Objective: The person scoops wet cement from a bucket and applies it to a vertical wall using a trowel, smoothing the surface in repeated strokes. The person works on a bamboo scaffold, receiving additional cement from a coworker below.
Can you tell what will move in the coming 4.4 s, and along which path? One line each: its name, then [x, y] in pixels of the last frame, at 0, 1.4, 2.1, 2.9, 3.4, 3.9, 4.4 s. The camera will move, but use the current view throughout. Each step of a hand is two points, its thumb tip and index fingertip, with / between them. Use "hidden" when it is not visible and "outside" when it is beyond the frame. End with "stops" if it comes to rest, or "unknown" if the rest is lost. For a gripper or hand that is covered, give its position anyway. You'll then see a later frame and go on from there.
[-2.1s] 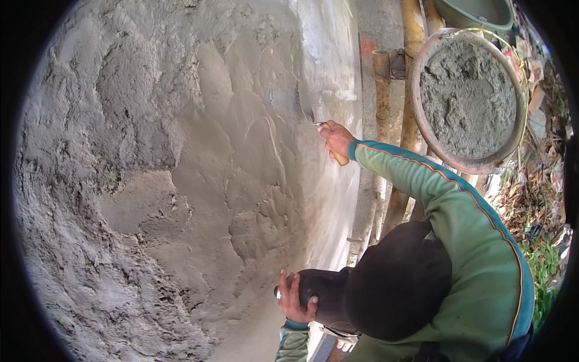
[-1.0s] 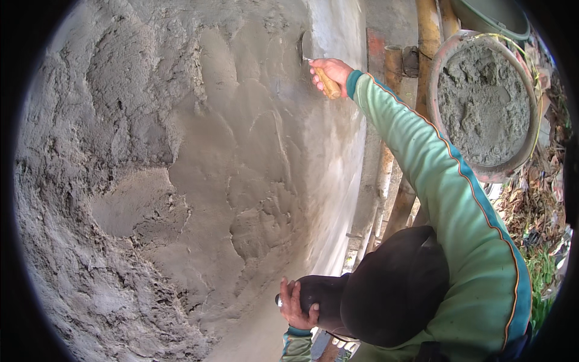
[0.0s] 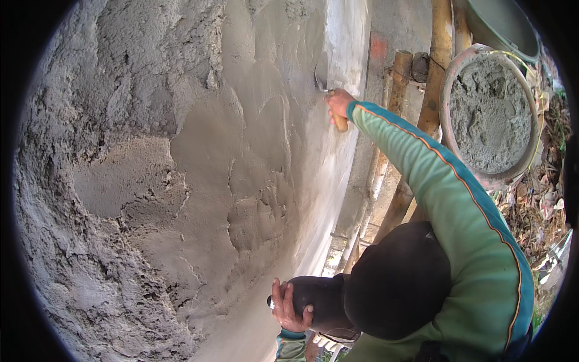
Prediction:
metal trowel with wooden handle: [326, 91] [323, 55] [329, 13] [331, 94] [315, 47] [296, 95] [319, 102]
right hand: [322, 98]/[325, 104] [318, 56]/[322, 65] [329, 22]/[330, 29] [330, 93]/[331, 104] [323, 51]/[317, 63] [300, 101]/[301, 109] [318, 102]/[317, 114]

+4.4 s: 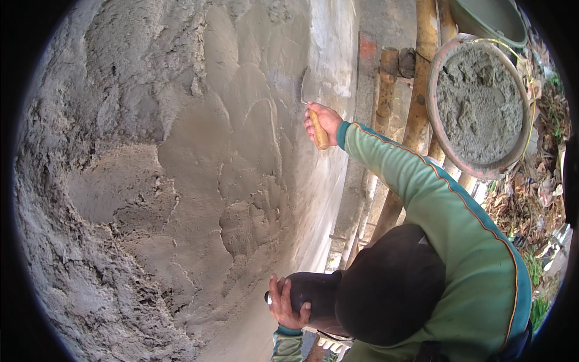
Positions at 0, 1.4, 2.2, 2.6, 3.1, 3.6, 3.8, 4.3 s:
metal trowel with wooden handle: [308, 104] [402, 107] [495, 132] [400, 85] [349, 96] [279, 138] [264, 117] [294, 124]
left hand: [309, 301]/[287, 280] [312, 293]/[291, 269] [316, 273]/[301, 247] [309, 284]/[294, 261] [306, 299]/[288, 279] [306, 304]/[287, 284] [306, 304]/[286, 284] [305, 300]/[286, 279]
right hand: [307, 104]/[307, 116] [428, 145]/[423, 149] [511, 160]/[503, 161] [390, 107]/[383, 109] [336, 109]/[340, 114] [280, 140]/[280, 150] [259, 127]/[261, 134] [289, 132]/[290, 137]

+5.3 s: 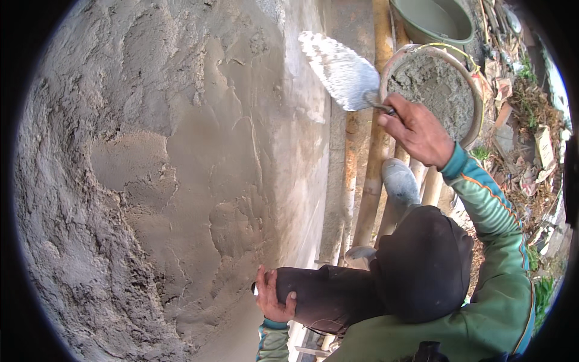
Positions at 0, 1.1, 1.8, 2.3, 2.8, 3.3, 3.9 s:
metal trowel with wooden handle: [359, 91] [468, 114] outside [245, 79] [233, 81] [282, 74] [230, 45]
left hand: [293, 292]/[273, 271] [292, 272]/[278, 250] [293, 272]/[279, 251] [297, 276]/[282, 255] [298, 279]/[284, 258] [299, 277]/[285, 255] [301, 272]/[287, 250]
right hand: [382, 122]/[388, 116] [467, 143]/[459, 133] outside [257, 77]/[250, 96] [241, 99]/[245, 112] [270, 90]/[272, 95] [245, 48]/[232, 58]

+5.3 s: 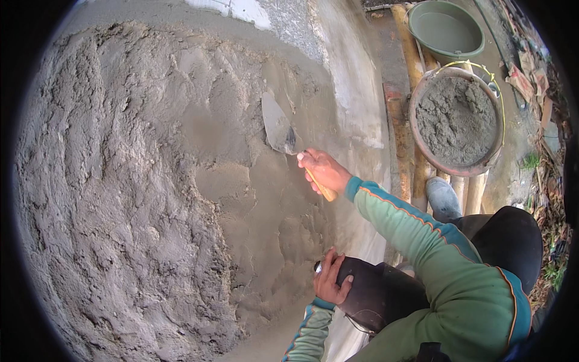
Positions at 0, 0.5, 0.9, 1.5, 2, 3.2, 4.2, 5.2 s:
metal trowel with wooden handle: [291, 148] [303, 93] [295, 129] [305, 186] [313, 129] [314, 163] [337, 152] [313, 226]
left hand: [349, 277]/[342, 257] [347, 288]/[337, 269] [348, 286]/[339, 267] [351, 279]/[343, 258] [350, 293]/[339, 274] [351, 291]/[341, 272] [354, 287]/[343, 267] [351, 297]/[340, 281]
right hand: [304, 155]/[307, 166] [307, 96]/[312, 110] [302, 131]/[306, 148] [318, 192]/[324, 195] [327, 138]/[331, 134] [327, 181]/[331, 176] [327, 166]/[334, 168] [321, 239]/[327, 239]

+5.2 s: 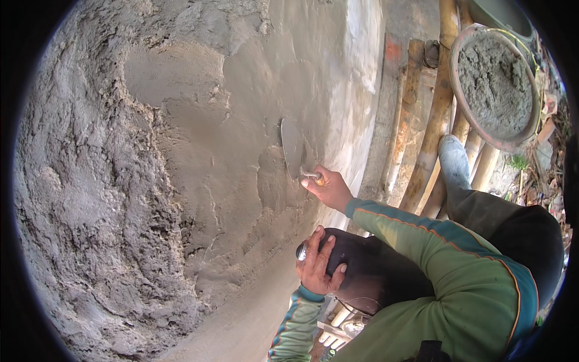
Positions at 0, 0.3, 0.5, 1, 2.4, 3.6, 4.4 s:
metal trowel with wooden handle: [298, 163] [322, 145] [317, 169] [314, 164] [279, 209] [528, 117] outside
left hand: [343, 262]/[330, 239] [342, 265]/[329, 243] [343, 266]/[329, 242] [345, 269]/[331, 246] [347, 263]/[337, 239] [334, 241]/[326, 216] [322, 257]/[311, 235]
right hand: [307, 181]/[313, 181] [320, 165]/[328, 168] [310, 179]/[315, 183] [310, 176]/[314, 175] [299, 200]/[302, 191] [526, 145]/[523, 148] [329, 3]/[332, 3]

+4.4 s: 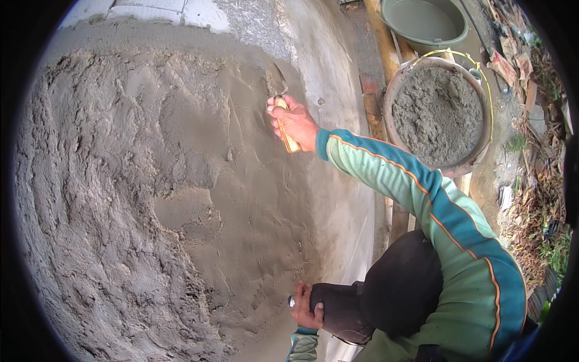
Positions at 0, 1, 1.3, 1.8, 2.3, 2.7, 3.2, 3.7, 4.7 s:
metal trowel with wooden handle: [280, 95] [303, 142] [273, 124] [287, 123] [281, 97] [268, 106] [288, 89] [306, 77] [303, 112]
right hand: [275, 106]/[279, 101] [308, 144]/[309, 157] [279, 128]/[281, 140] [291, 123]/[290, 137] [284, 101]/[288, 114] [276, 108]/[282, 121] [286, 94]/[290, 100] [302, 91]/[297, 91] [306, 113]/[308, 123]

